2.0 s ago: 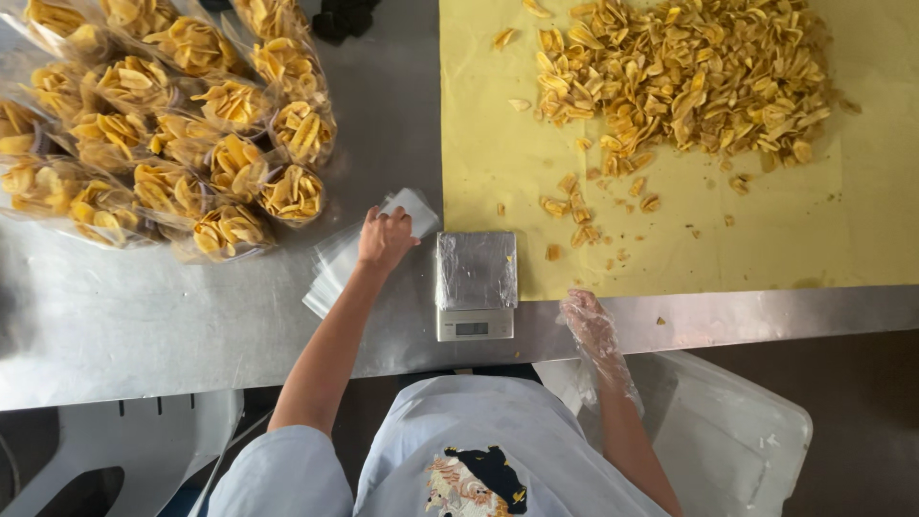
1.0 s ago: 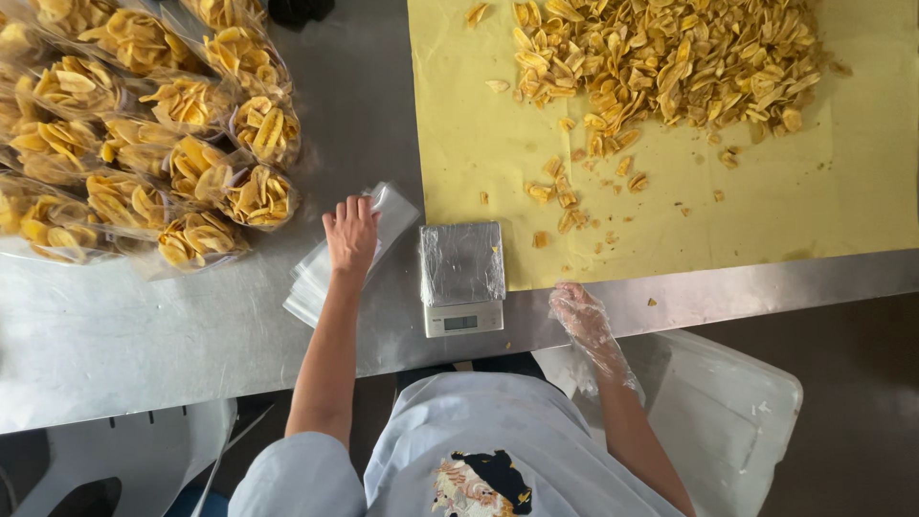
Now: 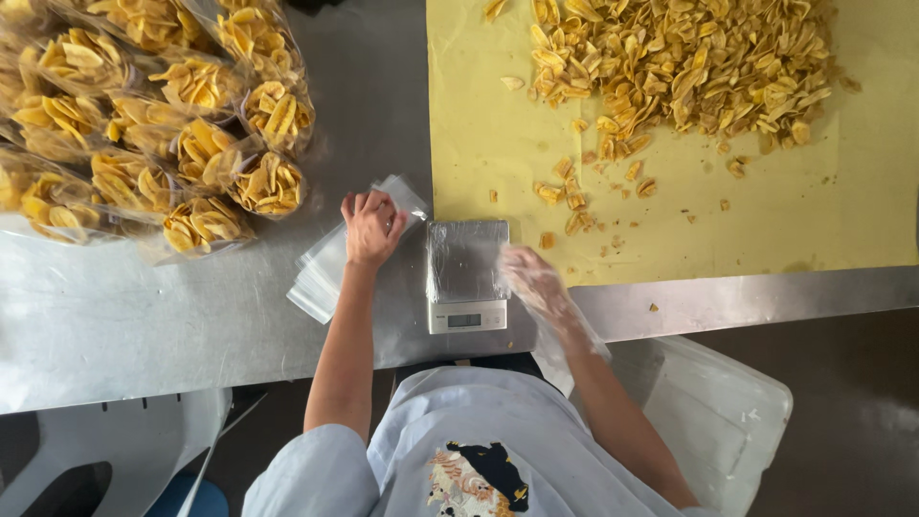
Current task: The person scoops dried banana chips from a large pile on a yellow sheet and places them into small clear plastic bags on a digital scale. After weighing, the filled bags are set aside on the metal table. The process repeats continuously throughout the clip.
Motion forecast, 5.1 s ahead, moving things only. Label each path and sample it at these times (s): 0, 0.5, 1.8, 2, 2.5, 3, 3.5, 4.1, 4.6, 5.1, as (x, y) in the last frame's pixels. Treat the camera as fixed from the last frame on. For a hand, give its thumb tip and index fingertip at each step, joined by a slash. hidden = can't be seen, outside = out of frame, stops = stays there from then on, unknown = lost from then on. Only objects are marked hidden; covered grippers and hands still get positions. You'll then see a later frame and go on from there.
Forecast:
clear plastic bag: (370, 237) (439, 225) (573, 228) (527, 244) (410, 270) (430, 194) (514, 145) (678, 70) (687, 84) (708, 86)
handful of banana chips: hidden hidden hidden hidden hidden hidden hidden (627, 132) (678, 117) (701, 100)
left hand: (398, 215)/(395, 217) (434, 197)/(431, 196) (526, 287)/(541, 274) (529, 312)/(545, 306) (359, 289)/(368, 251) (384, 257)/(380, 194) (457, 202)/(469, 142) (595, 132)/(611, 76) (618, 130)/(622, 85) (642, 132)/(656, 74)
right hand: (514, 266)/(500, 256) (452, 194)/(446, 184) (557, 205)/(557, 185) (516, 250)/(497, 233) (497, 249)/(492, 220) (484, 144)/(460, 135) (655, 56)/(686, 15) (675, 146)/(626, 118) (725, 131)/(707, 100) (711, 92)/(724, 75)

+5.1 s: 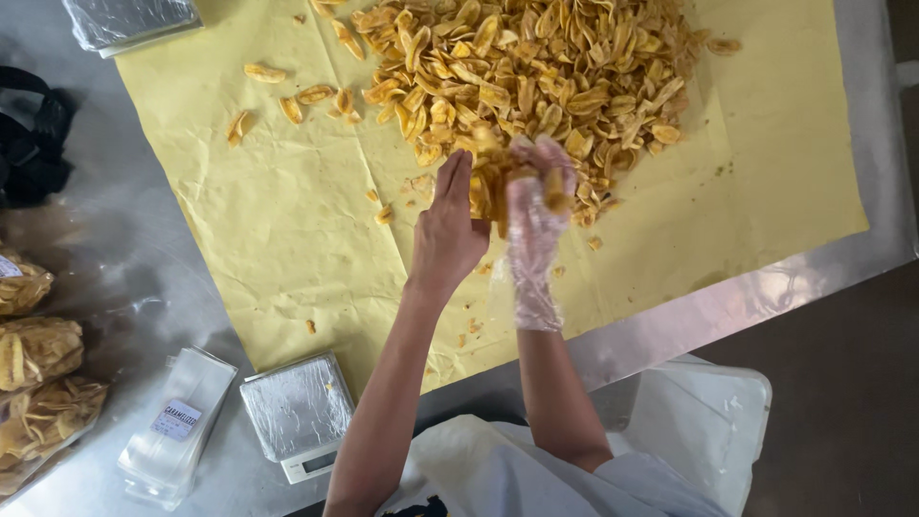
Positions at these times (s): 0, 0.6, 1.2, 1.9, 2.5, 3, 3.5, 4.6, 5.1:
clear plastic bag: (487, 201) (457, 210) (456, 202) (460, 229) (382, 302) (285, 448) (284, 434) (295, 467) (295, 467)
left hand: (470, 223)/(462, 153) (442, 238)/(432, 175) (448, 241)/(432, 180) (447, 252)/(435, 184) (370, 313)/(362, 260) (286, 475)/(267, 404) (289, 455)/(276, 401) (287, 467)/(284, 439) (289, 467)/(287, 441)
right hand: (515, 181)/(539, 139) (607, 220)/(576, 209) (571, 99)/(546, 72) (502, 233)/(496, 173) (609, 247)/(607, 241) (448, 145)/(455, 128) (430, 216)/(417, 198) (484, 295)/(489, 286) (361, 445)/(343, 448)

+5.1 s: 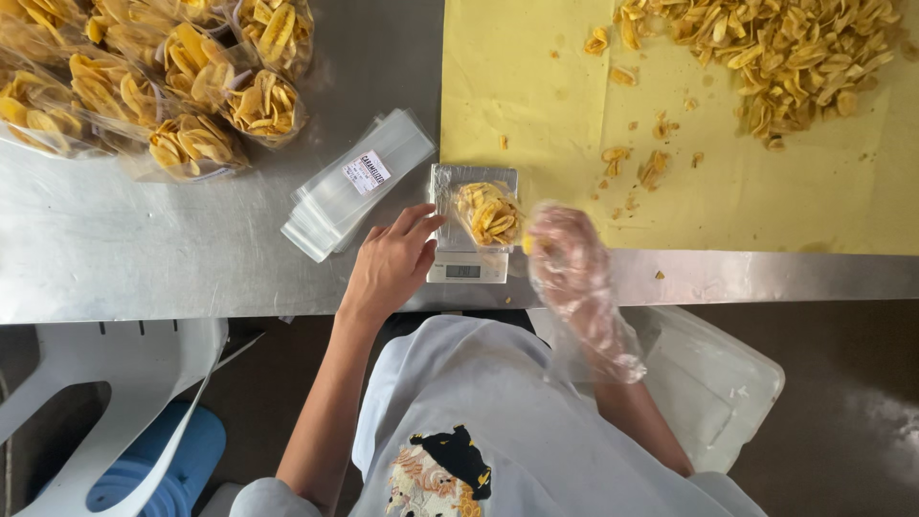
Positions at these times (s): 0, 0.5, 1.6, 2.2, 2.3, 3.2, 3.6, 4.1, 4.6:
left hand: (430, 246)/(441, 220) (428, 246)/(437, 221) (418, 260)/(427, 236) (424, 261)/(432, 235) (422, 259)/(431, 233) (432, 253)/(437, 229) (486, 283)/(496, 279) (443, 228)/(479, 183) (467, 234)/(486, 173)
right hand: (532, 236)/(532, 223) (646, 200)/(653, 184) (587, 219)/(595, 209) (510, 260)/(516, 232) (537, 254)/(546, 232) (555, 200)/(540, 184) (585, 247)/(580, 238) (596, 222)/(598, 211) (483, 221)/(475, 195)

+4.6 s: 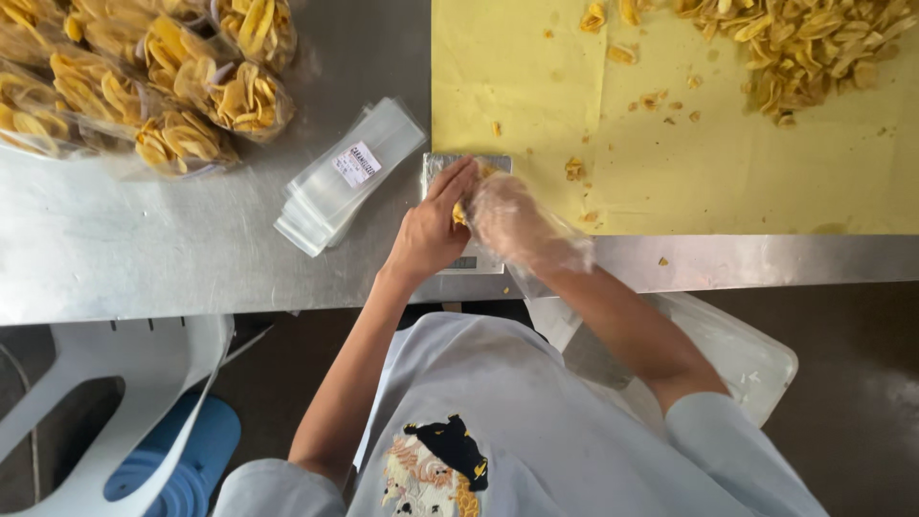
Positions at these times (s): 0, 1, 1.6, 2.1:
clear plastic bag: (477, 204) (503, 201) (483, 203) (268, 15)
left hand: (458, 226)/(473, 163) (498, 187)/(503, 177) (468, 178)/(474, 182) (282, 42)/outside
right hand: (476, 212)/(466, 187) (626, 176)/(624, 184) (546, 239)/(544, 242) (545, 242)/(544, 246)

